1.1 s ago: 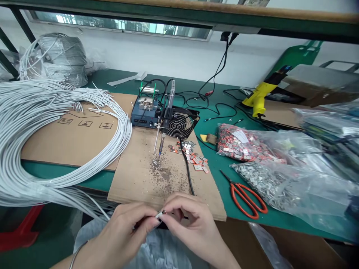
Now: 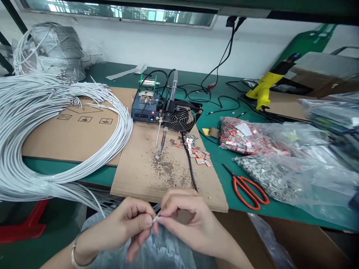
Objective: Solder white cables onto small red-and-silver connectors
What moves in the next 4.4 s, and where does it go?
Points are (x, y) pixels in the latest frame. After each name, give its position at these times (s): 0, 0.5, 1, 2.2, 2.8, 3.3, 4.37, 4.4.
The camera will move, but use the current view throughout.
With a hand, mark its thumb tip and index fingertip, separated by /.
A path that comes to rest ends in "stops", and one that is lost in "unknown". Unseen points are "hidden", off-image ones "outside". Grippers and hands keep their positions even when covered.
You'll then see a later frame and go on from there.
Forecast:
white cable: (155, 220) (126, 192) (130, 180) (141, 169) stops
small red-and-silver connector: hidden (207, 162) (199, 155) (165, 153) stops
left hand: (157, 213)/(155, 232) (134, 179)/(132, 180) (148, 167)/(147, 169) (160, 157)/(160, 158) stops
right hand: (159, 218)/(161, 227) (207, 164)/(204, 166) (201, 157)/(198, 160) (163, 154)/(165, 154) stops

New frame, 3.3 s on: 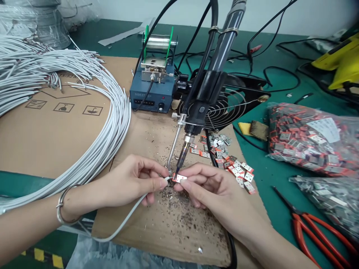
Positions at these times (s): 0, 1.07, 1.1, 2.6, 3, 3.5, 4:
white cable: (136, 205) (135, 205) (135, 205) (130, 216) (129, 214) (131, 214) (132, 212)

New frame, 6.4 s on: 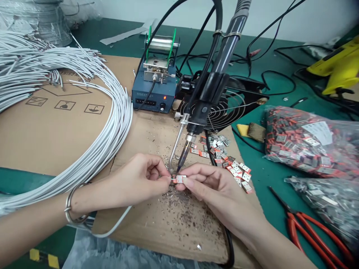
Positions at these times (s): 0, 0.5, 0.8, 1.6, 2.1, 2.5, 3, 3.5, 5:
white cable: (128, 211) (127, 211) (128, 210) (128, 212) (128, 212) (128, 213) (127, 213) (129, 242) (123, 213)
small red-and-silver connector: (179, 179) (179, 179) (179, 179) (178, 180) (179, 181) (180, 181) (178, 181) (189, 211) (179, 176)
left hand: (169, 182)/(167, 185) (168, 182)/(165, 183) (168, 182)/(165, 184) (167, 184)/(167, 189) (167, 183)/(168, 189) (168, 184)/(168, 189) (167, 183)/(168, 188) (179, 219)/(174, 220) (169, 177)/(169, 184)
right hand: (180, 180)/(177, 176) (178, 180)/(177, 176) (179, 180)/(177, 177) (177, 180)/(176, 177) (180, 182)/(178, 178) (180, 182)/(178, 178) (178, 182)/(178, 179) (190, 210)/(192, 208) (177, 177)/(175, 172)

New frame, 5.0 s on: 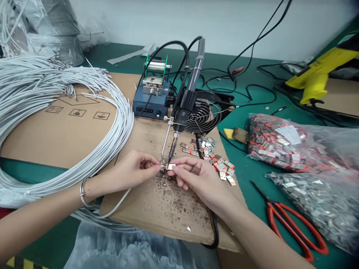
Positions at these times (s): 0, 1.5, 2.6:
white cable: (126, 195) (127, 193) (128, 210)
small red-and-silver connector: (171, 167) (172, 166) (171, 181)
left hand: (163, 167)/(164, 175) (164, 166)/(162, 174) (163, 185)/(161, 193)
right hand: (169, 167)/(168, 165) (171, 166)/(171, 164) (171, 181)/(171, 180)

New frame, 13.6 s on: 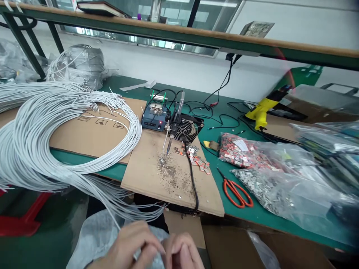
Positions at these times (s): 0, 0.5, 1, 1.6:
white cable: (136, 255) outside (156, 235) (155, 222)
left hand: (161, 244)/(167, 261) (209, 268)/outside (161, 238)/(158, 242) (157, 224)/(149, 232)

